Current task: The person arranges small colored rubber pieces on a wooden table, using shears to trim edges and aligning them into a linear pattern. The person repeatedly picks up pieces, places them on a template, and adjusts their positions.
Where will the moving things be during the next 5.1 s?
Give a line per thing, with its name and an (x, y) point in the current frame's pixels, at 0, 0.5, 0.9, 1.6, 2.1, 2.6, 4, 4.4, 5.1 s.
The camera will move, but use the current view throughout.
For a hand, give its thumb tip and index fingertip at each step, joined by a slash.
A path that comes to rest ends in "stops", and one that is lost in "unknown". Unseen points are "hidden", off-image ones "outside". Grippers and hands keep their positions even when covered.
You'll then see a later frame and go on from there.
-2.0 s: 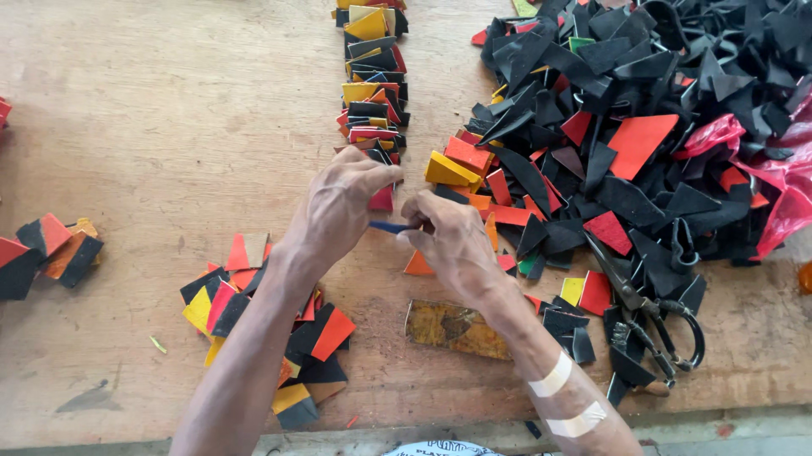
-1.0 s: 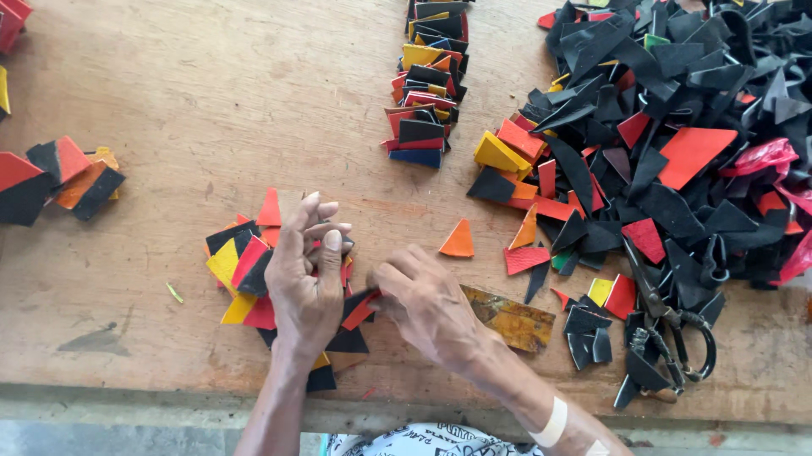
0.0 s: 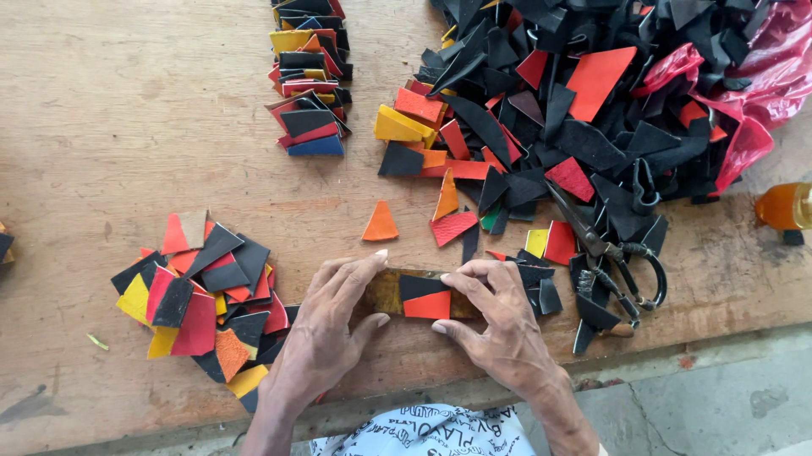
small black rubber piece: hidden hidden hidden (533, 277) (531, 264) (521, 258) hidden hidden hidden
left hand: (383, 319)/(381, 251) (385, 324)/(381, 256) (385, 325)/(380, 255) (389, 319)/(384, 255) (391, 321)/(389, 260) (398, 323)/(397, 262) (413, 329)/(401, 268) (414, 331)/(401, 270) (407, 320)/(384, 281)
right hand: (435, 331)/(445, 278) (445, 331)/(456, 277) (496, 228)/(497, 208) (563, 263)/(567, 242) (538, 279)/(555, 265) (514, 279)/(536, 259) (434, 265)/(432, 255) (431, 270)/(429, 260) (450, 264)/(449, 251)

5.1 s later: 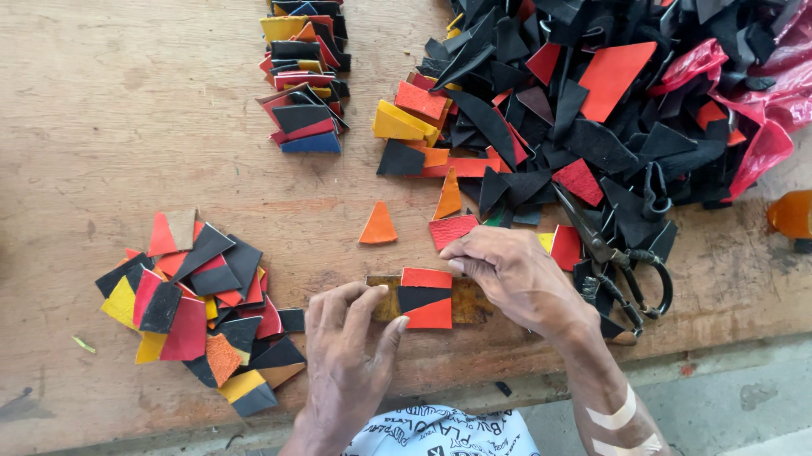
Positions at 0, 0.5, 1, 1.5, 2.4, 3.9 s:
black and orange-red rubber piece: (425, 308) (421, 308) (313, 207) (303, 137) (310, 130) (310, 130)
red rubber strip: (426, 277) (418, 284) (403, 257) (322, 177) (317, 153) (317, 153)
left hand: (405, 325)/(381, 286) (419, 331)/(401, 293) (299, 216)/(313, 180) (249, 141)/(253, 102) (179, 213)/(175, 186) (319, 280)/(313, 253)
right hand: (449, 268)/(448, 253) (436, 291)/(443, 273) (422, 267)/(423, 249) (336, 188)/(332, 175) (229, 266)/(241, 239) (449, 294)/(433, 280)

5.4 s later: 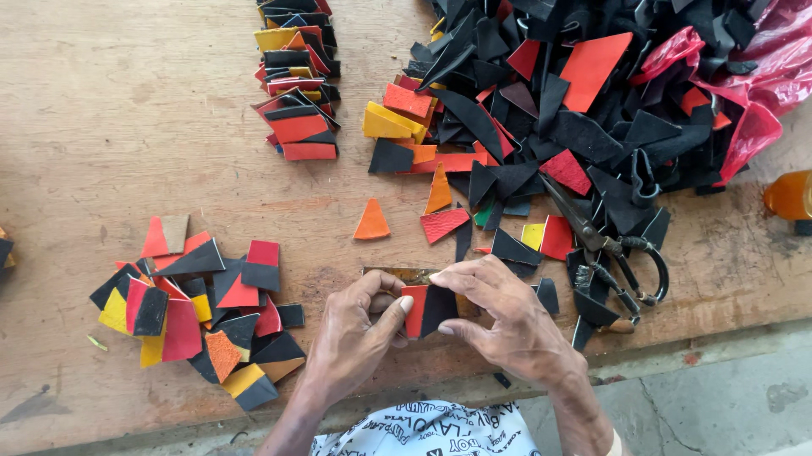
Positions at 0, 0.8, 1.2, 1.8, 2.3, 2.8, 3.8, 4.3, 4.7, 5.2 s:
red and black rubber patch: (428, 310) (424, 301) (429, 298) (420, 304) (396, 290) (390, 216) (382, 194) (380, 199) (387, 212) (399, 229)
metal shears: (603, 247) (603, 247) (603, 247) (597, 260) (620, 266) (481, 280) (449, 280) (451, 280) (449, 276) (485, 268)
left hand: (410, 300)/(405, 295) (392, 290)/(390, 279) (395, 289)/(387, 276) (424, 325)/(395, 284) (400, 294)/(397, 279) (411, 233)/(398, 198) (406, 206)/(397, 161) (408, 207)/(400, 164) (414, 218)/(406, 175) (413, 224)/(410, 190)
right hand: (441, 334)/(436, 276) (438, 330)/(444, 277) (451, 328)/(456, 274) (603, 305)/(619, 271) (605, 318)/(614, 299) (454, 332)/(461, 314) (422, 309)/(437, 310) (432, 300)/(439, 304) (422, 304)/(439, 310) (469, 297)/(469, 296)

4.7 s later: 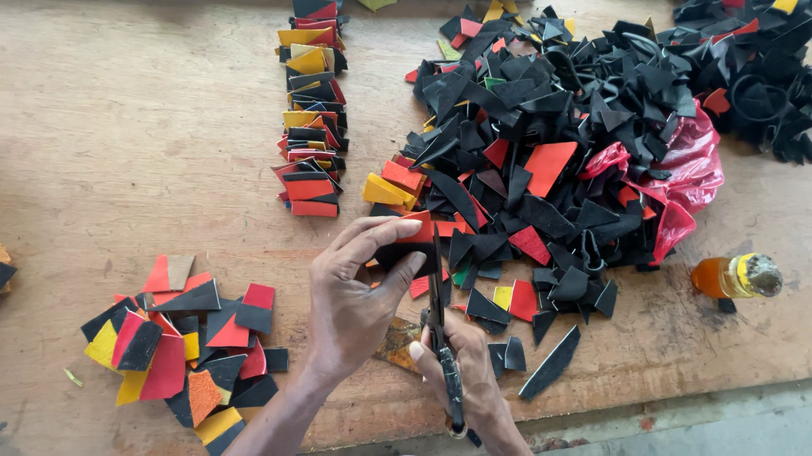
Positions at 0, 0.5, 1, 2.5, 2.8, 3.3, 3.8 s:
red and black rubber patch: (410, 244) (419, 257) (424, 332) stops
metal shears: (438, 319) (467, 314) (553, 310) (578, 315) stops
stained yellow-brown rectangular template: (403, 345) (403, 345) (403, 345) (426, 328) (419, 332) stops
small black rubber piece: (487, 308) (487, 308) (487, 308) (485, 320) (417, 317) (495, 296) (489, 315)
left hand: (419, 259)/(416, 225) (417, 264)/(417, 238) (410, 336)/(406, 314) (385, 365)/(402, 317) (421, 383)/(409, 321) (388, 371)/(384, 306) (374, 367)/(391, 315)
right hand: (414, 344)/(428, 352) (454, 340)/(453, 341) (555, 343)/(577, 329) (486, 308)/(487, 289) (419, 302)/(418, 286) (502, 281)/(501, 258) (497, 295)/(497, 271)

